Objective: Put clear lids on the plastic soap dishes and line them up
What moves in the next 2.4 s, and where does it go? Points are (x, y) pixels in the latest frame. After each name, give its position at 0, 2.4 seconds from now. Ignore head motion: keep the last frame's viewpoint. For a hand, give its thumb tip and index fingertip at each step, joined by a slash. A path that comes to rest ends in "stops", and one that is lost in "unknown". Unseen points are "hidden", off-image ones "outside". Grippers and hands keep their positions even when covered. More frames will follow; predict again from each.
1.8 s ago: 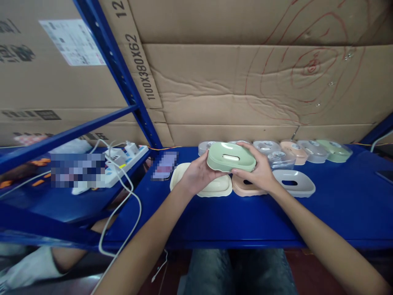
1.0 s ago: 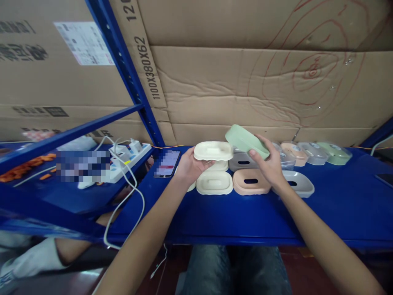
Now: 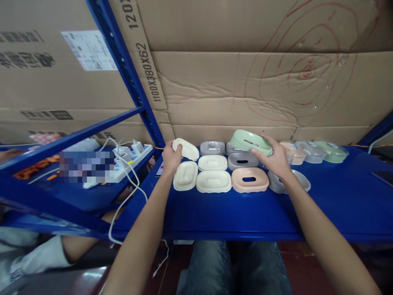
green slotted soap dish: (251, 143) (336, 193)
right hand: (249, 150)/(257, 136) (339, 208)/(336, 174)

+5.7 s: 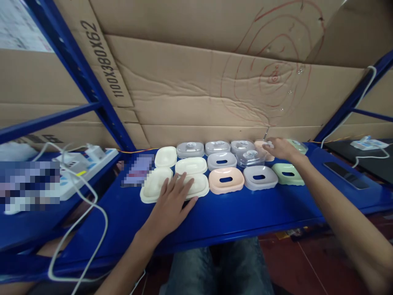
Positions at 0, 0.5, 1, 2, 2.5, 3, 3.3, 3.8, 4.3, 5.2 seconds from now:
peach slotted soap dish: (264, 151) (267, 152) (268, 150) (202, 160) (197, 155) (198, 157) (199, 159) (201, 158) (239, 139) (261, 145)
clear plastic lid: (265, 146) (266, 146) (267, 145) (213, 145) (251, 147) (247, 151) stops
left hand: (195, 197)/(194, 180) (194, 197)/(194, 180) (195, 197)/(194, 180) (202, 158)/(203, 147) (197, 151)/(197, 144) (200, 153)/(199, 145) (203, 156)/(201, 146) (208, 160)/(206, 146) (199, 154)/(199, 145) (201, 154)/(200, 146)
right hand: (262, 145)/(265, 143) (259, 144)/(264, 142) (256, 143)/(265, 142) (215, 160)/(214, 139) (257, 156)/(248, 136) (254, 162)/(242, 147) (245, 158)/(238, 140) (207, 168)/(199, 152) (247, 138)/(240, 140) (260, 141)/(266, 146)

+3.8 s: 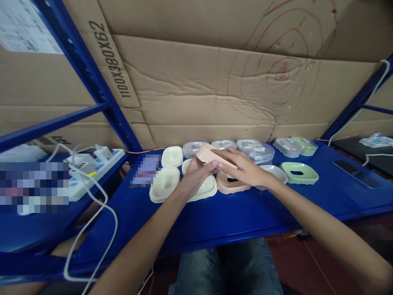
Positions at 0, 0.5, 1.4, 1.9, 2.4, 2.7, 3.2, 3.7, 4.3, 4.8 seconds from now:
peach slotted soap dish: (215, 157) (257, 137) (268, 144) (270, 147) stops
cream soap dish tray: hidden (209, 158) (211, 158) (211, 158) (211, 158) (214, 158) (228, 161) (233, 168) (152, 182) (147, 217)
left hand: (218, 160)/(215, 145) (209, 154)/(207, 144) (210, 154)/(208, 146) (210, 154)/(208, 145) (211, 154)/(208, 145) (214, 159)/(208, 143) (215, 162)/(217, 147) (221, 163)/(225, 160) (148, 174)/(137, 163) (130, 215)/(125, 207)
right hand: (217, 167)/(207, 151) (258, 137)/(248, 139) (266, 140)/(272, 145) (269, 139)/(271, 146) (272, 136)/(273, 141) (257, 131)/(255, 128) (231, 177)/(224, 156) (233, 187)/(230, 159) (233, 174)/(228, 159) (232, 174)/(227, 165)

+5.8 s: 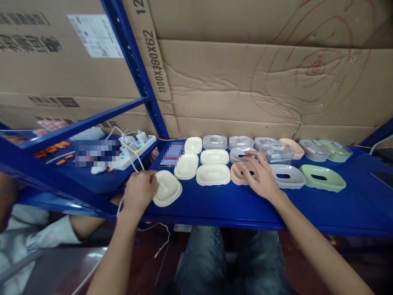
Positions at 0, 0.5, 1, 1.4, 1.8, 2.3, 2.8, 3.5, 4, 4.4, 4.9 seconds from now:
cream soap dish tray: (165, 188) (165, 185) (162, 188) (158, 185) (181, 162) (188, 162) stops
grey slotted soap dish: (215, 143) (215, 143) (215, 143) (215, 143) (215, 143) (215, 143) (215, 143) (215, 143) (211, 144) (211, 143) (218, 135)
clear plastic lid: (215, 139) (215, 139) (215, 139) (215, 139) (215, 139) (215, 139) (215, 139) (215, 139) (212, 139) (212, 139) (218, 129)
left hand: (154, 176)/(157, 174) (175, 192)/(169, 183) (174, 198)/(168, 193) (168, 191)/(160, 195) (188, 173)/(181, 176) (195, 171)/(189, 173) (196, 172)/(193, 170) (196, 171)/(194, 166) (196, 172)/(194, 165) (196, 172)/(194, 165) (194, 167)/(191, 160)
right hand: (244, 167)/(240, 161) (244, 167)/(240, 161) (243, 167)/(239, 163) (244, 168)/(239, 163) (243, 167)/(239, 163) (243, 168)/(239, 164) (244, 167)/(239, 164) (241, 164)/(238, 159) (215, 147)/(217, 137) (212, 149)/(217, 136) (217, 141)/(225, 125)

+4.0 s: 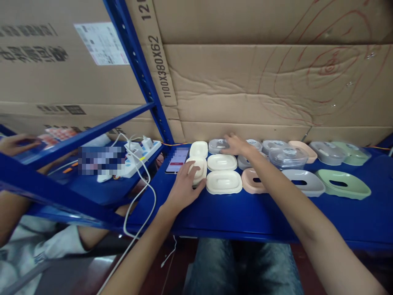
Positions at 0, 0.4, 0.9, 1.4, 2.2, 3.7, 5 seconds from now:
grey slotted soap dish: (218, 148) (218, 147) (226, 139) (244, 154) (228, 147) (229, 149) (260, 127)
clear plastic lid: (219, 143) (218, 143) (226, 133) (243, 148) (282, 141) (288, 152) (288, 148)
left hand: (204, 179)/(201, 171) (203, 179)/(202, 171) (202, 174)/(199, 166) (244, 162)/(234, 136) (228, 150)/(218, 137) (229, 150)/(218, 138) (229, 157)/(215, 150)
right hand: (221, 151)/(223, 141) (219, 153)/(224, 139) (225, 146)/(232, 128) (241, 165)/(247, 143) (281, 142)/(281, 134) (294, 160)/(288, 145) (264, 131)/(257, 129)

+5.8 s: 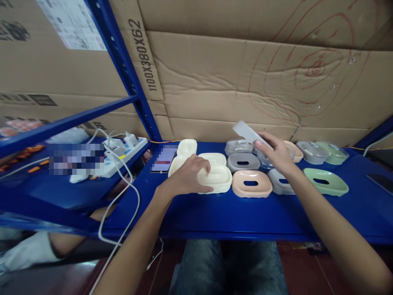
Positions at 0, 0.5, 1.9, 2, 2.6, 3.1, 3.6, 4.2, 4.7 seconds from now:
grey slotted soap dish: (251, 134) (219, 140) (209, 144) stops
grey soap dish with clear lid: (238, 147) (238, 147) (238, 147) (238, 147) (238, 147) (235, 147) (235, 147) (235, 146) (233, 132)
left hand: (210, 190)/(208, 175) (209, 194)/(211, 178) (212, 195)/(212, 178) (212, 196)/(212, 178) (217, 183)/(211, 173) (203, 160)/(204, 166) (203, 164)/(206, 164) (203, 163)/(205, 164) (204, 155)/(205, 152)
right hand: (252, 141)/(247, 136) (216, 150)/(219, 137) (210, 154)/(206, 141) (210, 154)/(207, 142) (213, 152)/(209, 144) (227, 146)/(222, 142) (234, 147)/(227, 143) (226, 153)/(232, 140) (226, 137)/(235, 122)

